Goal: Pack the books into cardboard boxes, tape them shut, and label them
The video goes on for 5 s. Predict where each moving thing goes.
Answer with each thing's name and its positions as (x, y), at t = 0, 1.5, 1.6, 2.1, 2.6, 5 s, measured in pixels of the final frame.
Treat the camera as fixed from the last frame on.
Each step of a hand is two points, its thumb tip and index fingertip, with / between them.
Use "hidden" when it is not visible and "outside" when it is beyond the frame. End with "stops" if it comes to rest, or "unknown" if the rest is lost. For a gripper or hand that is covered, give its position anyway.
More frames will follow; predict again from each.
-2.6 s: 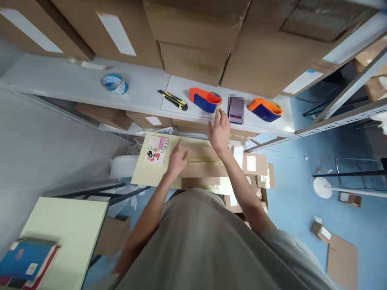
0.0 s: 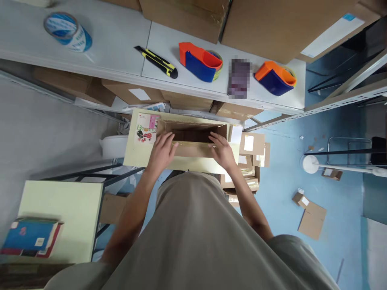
open brown cardboard box: (193, 139) (191, 140) (192, 136) (193, 117) stops
left hand: (175, 146)/(175, 138) (159, 151)/(159, 144) (160, 145)/(162, 142) (149, 131)/(151, 130) (126, 158)/(128, 160) (148, 153)/(148, 154)
right hand: (212, 145)/(208, 136) (217, 145)/(221, 149) (218, 143)/(219, 152) (217, 132)/(220, 129) (140, 156)/(138, 154) (145, 142)/(146, 142)

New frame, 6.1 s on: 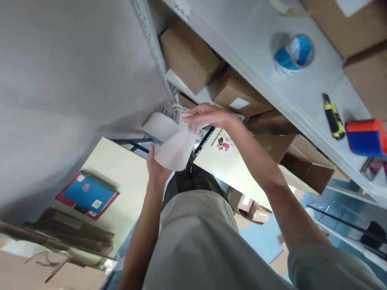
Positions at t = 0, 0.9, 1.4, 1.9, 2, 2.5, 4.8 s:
small white and pink book: (224, 143) (224, 143) (224, 143) (224, 143) (224, 143) hidden (257, 150)
white foam wrapping sheet: (177, 147) (291, 199) (306, 219) (281, 195) (280, 194) (262, 183) (226, 173)
left hand: (153, 144)/(168, 142) (260, 194)/(258, 181) (284, 210)/(283, 207) (268, 202)/(271, 196) (266, 200)/(269, 193) (243, 197)/(248, 190) (252, 163)/(241, 156)
right hand: (181, 122)/(185, 124) (332, 206)/(327, 172) (349, 230)/(330, 203) (294, 220)/(290, 200) (289, 211)/(274, 194) (271, 190)/(255, 185) (264, 201)/(262, 203)

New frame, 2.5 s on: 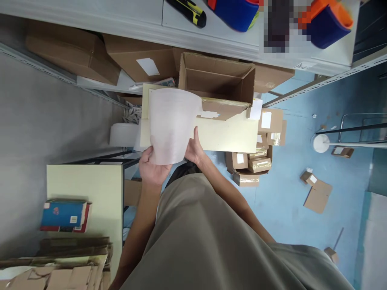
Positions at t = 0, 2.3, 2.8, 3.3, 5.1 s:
small white and pink book: hidden (125, 91) (183, 141) (219, 141) (217, 140)
white foam wrapping sheet: (172, 125) (182, 140) (212, 141) (198, 139) (172, 154)
left hand: (151, 146)/(155, 138) (120, 106)/(110, 105) (177, 143)/(169, 140) (216, 140)/(212, 141) (161, 158)/(172, 158)
right hand: (190, 126)/(176, 132) (234, 147)/(233, 150) (238, 147)/(237, 148) (239, 146)/(238, 149) (169, 150)/(166, 147)

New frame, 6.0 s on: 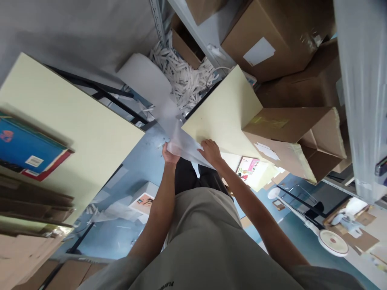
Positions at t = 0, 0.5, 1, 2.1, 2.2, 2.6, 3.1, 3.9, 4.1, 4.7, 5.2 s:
small white and pink book: (247, 169) (247, 169) (243, 169) (253, 173) (253, 173) (253, 173) (254, 174) (251, 173) (251, 173) (264, 176) (244, 165)
white foam wrapping sheet: (186, 144) (190, 133) (216, 134) (237, 153) (234, 152) (238, 154) (239, 156) (235, 153) (235, 153) (248, 159) (227, 148)
left hand: (166, 141)/(172, 140) (163, 122)/(170, 118) (195, 127)/(194, 127) (214, 140)/(215, 142) unknown
right hand: (199, 149)/(201, 147) (214, 142)/(213, 142) (254, 174)/(259, 174) (261, 184)/(261, 189) (262, 184)/(262, 189) (264, 184)/(259, 184) (264, 185)/(259, 184) (259, 181)/(257, 180) (257, 179)/(256, 181) (266, 183)/(266, 187) (243, 176)/(245, 176)

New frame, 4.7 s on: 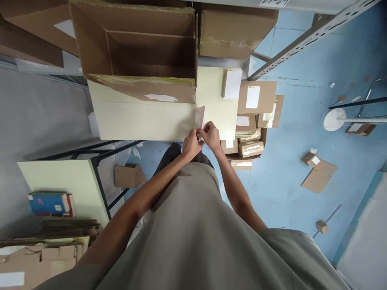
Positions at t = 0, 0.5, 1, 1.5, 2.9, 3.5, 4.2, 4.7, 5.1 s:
small white and pink book: (200, 121) (184, 125) (185, 124) (183, 125) hidden (166, 122) stops
white foam wrapping sheet: (151, 121) (147, 125) (145, 124) (142, 124) (132, 124) (136, 123) (136, 123) (124, 123) (134, 122)
yellow and black utility knife: hidden hidden hidden hidden hidden outside outside outside (172, 135)
left hand: (201, 142)/(200, 133) (176, 137)/(174, 130) (173, 136)/(174, 129) (171, 136)/(174, 129) (90, 119)/(94, 117) (105, 119)/(100, 109) outside (138, 123)/(140, 117) (154, 133)/(157, 126)
right hand: (200, 127)/(205, 130) (193, 136)/(196, 134) (192, 135)/(196, 135) (189, 134)/(192, 135) unknown

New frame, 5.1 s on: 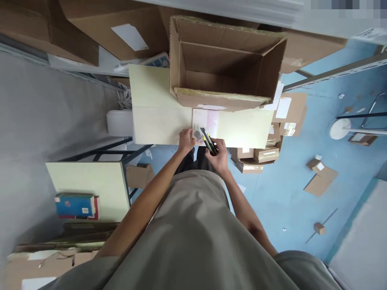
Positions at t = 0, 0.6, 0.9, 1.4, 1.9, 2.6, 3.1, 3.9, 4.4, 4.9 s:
white foam wrapping sheet: (169, 126) (165, 126) (163, 126) (163, 127) (163, 128) (180, 153) (180, 153) (206, 128) (207, 132) (208, 136)
yellow and black utility knife: (209, 141) (197, 119) (196, 117) (194, 128) (193, 150) (214, 75) outside outside stops
left hand: (191, 139)/(194, 131) (182, 126)/(190, 114) (185, 126)/(191, 114) (189, 127)/(191, 114) (189, 129)/(191, 114) (202, 115)/(207, 100) (195, 71)/(204, 47) (195, 140)/(199, 133) (195, 141)/(198, 133) (199, 142)/(197, 133)
right hand: (208, 149)/(209, 138) (197, 128)/(198, 118) (196, 126)/(196, 114) (195, 137)/(195, 127) (195, 159)/(194, 149) (218, 104)/(224, 69) outside (213, 134)/(216, 128) (215, 133)/(215, 131) unknown

